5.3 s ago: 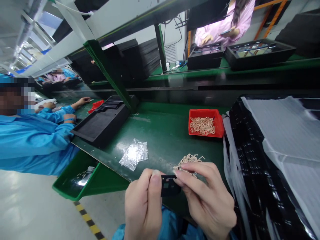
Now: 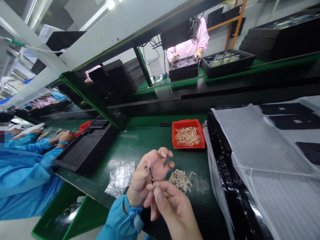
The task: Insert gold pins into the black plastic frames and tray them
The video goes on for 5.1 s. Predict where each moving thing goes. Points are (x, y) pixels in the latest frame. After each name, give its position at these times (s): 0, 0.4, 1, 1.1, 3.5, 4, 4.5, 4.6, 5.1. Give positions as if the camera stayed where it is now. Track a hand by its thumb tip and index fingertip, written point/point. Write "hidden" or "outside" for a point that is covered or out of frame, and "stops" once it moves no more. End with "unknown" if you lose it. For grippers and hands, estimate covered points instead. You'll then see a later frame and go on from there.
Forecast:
black plastic frame: (311, 152) (311, 152) (311, 152) (311, 152) outside (153, 197) (159, 212) (160, 210) (160, 206)
thin black flex strip with gold contacts: (151, 175) (155, 178) (153, 180) (155, 182) hidden hidden hidden hidden hidden
left hand: (151, 168)/(149, 168) (153, 168)/(150, 170) (153, 169)/(152, 171) (148, 163)/(160, 159) outside (152, 205)/(153, 198) (162, 216)/(164, 205) (164, 213)/(165, 202) (166, 209)/(166, 195)
right hand: (156, 189)/(145, 191) (156, 192)/(148, 195) (157, 194)/(148, 201) (160, 195)/(153, 205) unknown

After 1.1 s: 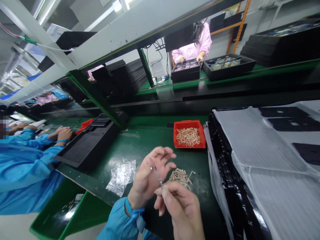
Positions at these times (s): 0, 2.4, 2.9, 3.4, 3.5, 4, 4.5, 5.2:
black plastic frame: (309, 153) outside (155, 192) (160, 206) (162, 205) (161, 200) (164, 203) (160, 204)
left hand: (152, 158)/(162, 156) outside (155, 198)/(157, 191) (165, 209)/(167, 198) (167, 206)/(168, 195) (168, 202)/(168, 190) (159, 196)/(165, 196) (148, 192)/(150, 199)

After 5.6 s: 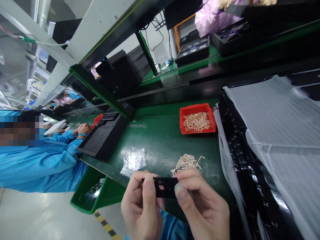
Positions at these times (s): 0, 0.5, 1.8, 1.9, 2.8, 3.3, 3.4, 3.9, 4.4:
black plastic frame: (164, 187) (164, 189) (164, 193) (163, 190) (165, 189) (155, 183) (155, 185) (159, 189) (160, 188)
left hand: (151, 173)/(155, 183) (154, 177)/(156, 185) (151, 179)/(160, 184) (154, 178)/(161, 188) (160, 178)/(163, 188) (144, 171)/(150, 183) (145, 171)/(151, 185) (154, 169)/(153, 190) (152, 168)/(153, 192)
right hand: (178, 185)/(177, 196) (177, 186)/(177, 198) (177, 188)/(176, 200) (174, 186)/(173, 192) (177, 173)/(175, 178) (168, 178)/(168, 190) (168, 180)/(167, 192) (173, 185)/(172, 200) (174, 186)/(172, 200)

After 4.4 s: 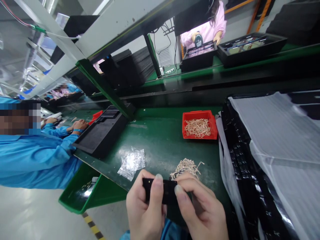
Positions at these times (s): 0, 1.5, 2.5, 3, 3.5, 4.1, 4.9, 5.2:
black plastic frame: (164, 191) (165, 197) (188, 212) (185, 217) (189, 208) (191, 212) (187, 222) (188, 217)
left hand: (158, 170)/(156, 194) (153, 180)/(159, 202) unknown
right hand: (178, 190)/(176, 204) (182, 188)/(171, 188) (211, 219)/(204, 212) (199, 220)/(193, 219) (207, 207)/(196, 215) (208, 219)/(200, 218) (203, 207)/(193, 231) (204, 207)/(193, 214)

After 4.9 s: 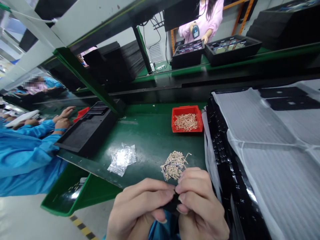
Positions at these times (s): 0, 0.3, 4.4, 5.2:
black plastic frame: (173, 203) (173, 198) (170, 99) (170, 99)
thin black flex strip with gold contacts: hidden hidden (163, 143) (160, 152)
left hand: (171, 211)/(175, 205) (167, 201)/(176, 194) (169, 134)/(163, 140) (159, 139)/(156, 142)
right hand: (187, 188)/(177, 209) (187, 188)/(178, 195) unknown

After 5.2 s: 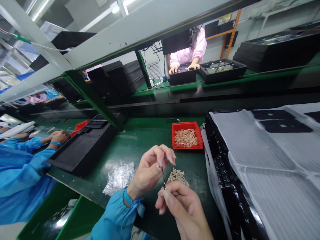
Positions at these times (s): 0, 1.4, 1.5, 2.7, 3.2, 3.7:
black plastic frame: (285, 126) (285, 126) (285, 126) (287, 118) (223, 127) (166, 194)
thin black flex strip with gold contacts: (163, 177) (99, 187) (93, 188) hidden hidden hidden
beige backing paper strip: hidden (148, 185) (163, 166) hidden hidden (169, 141)
left hand: (163, 165)/(159, 165) (102, 180)/(107, 183) (79, 187)/(94, 170) (300, 119)/(286, 109) (244, 130)/(236, 125) (168, 197)/(167, 196)
right hand: (166, 194)/(159, 200) (160, 191)/(152, 194) (166, 175)/(161, 174) unknown

